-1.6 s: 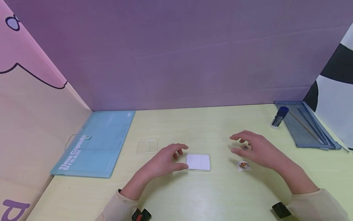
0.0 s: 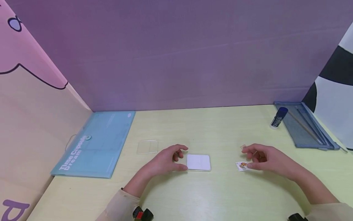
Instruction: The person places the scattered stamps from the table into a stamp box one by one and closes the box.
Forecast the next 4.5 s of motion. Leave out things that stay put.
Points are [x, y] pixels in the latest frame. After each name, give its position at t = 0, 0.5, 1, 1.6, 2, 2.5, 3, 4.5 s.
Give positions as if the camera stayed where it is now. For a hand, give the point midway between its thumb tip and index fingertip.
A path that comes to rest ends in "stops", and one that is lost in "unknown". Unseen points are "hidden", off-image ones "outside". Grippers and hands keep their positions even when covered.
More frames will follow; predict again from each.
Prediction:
right hand: [248, 156] [250, 159] [249, 161] [248, 163] stops

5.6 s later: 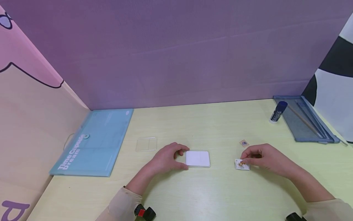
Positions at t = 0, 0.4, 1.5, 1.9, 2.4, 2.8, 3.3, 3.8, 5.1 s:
white stamp with orange picture: [242, 164] [240, 163] [235, 161] [233, 161] [228, 160] [225, 159] [221, 158] [217, 157] [205, 156]
right hand: [247, 158] [245, 158] [240, 157] [238, 156] [233, 155] [230, 154] [226, 153] [223, 152] [212, 151]

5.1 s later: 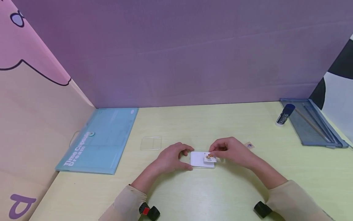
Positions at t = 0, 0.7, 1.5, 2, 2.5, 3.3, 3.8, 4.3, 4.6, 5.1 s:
white stamp with orange picture: [210, 157] [204, 155] [200, 155] [198, 157] stops
right hand: [216, 152] [211, 151] [207, 151] [205, 153] [205, 154] [206, 152] [212, 147] [220, 146] [225, 146] [233, 145]

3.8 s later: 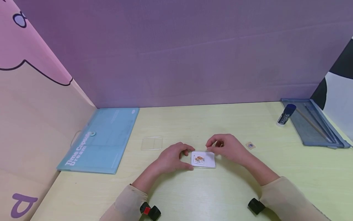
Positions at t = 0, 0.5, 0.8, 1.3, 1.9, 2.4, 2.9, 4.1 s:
right hand: [213, 147] [221, 146] [226, 146] [234, 145] [242, 145] [247, 144] [253, 142] [257, 145]

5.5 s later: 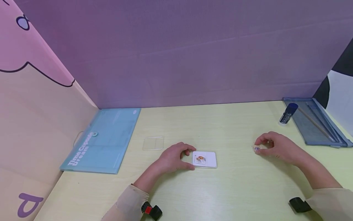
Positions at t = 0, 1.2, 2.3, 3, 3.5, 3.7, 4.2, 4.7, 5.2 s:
small beige stamp with purple picture: [256, 149] [255, 149] [252, 147] [240, 149] [234, 150] [233, 150] [225, 152] [221, 153] [216, 153]
right hand: [258, 147] [258, 146] [255, 143] [245, 145] [239, 145] [237, 146] [230, 148] [225, 149] [221, 149]

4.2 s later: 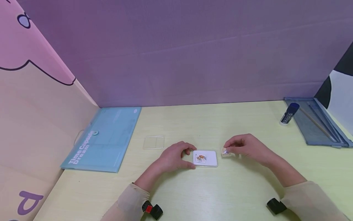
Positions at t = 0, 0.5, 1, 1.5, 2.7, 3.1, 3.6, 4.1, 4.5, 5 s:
small beige stamp with purple picture: [226, 151] [221, 152] [217, 153] [213, 154] [211, 156] stops
right hand: [231, 148] [226, 148] [221, 149] [217, 150] [216, 151] [216, 152] [217, 152] [216, 151] [216, 150] [210, 147]

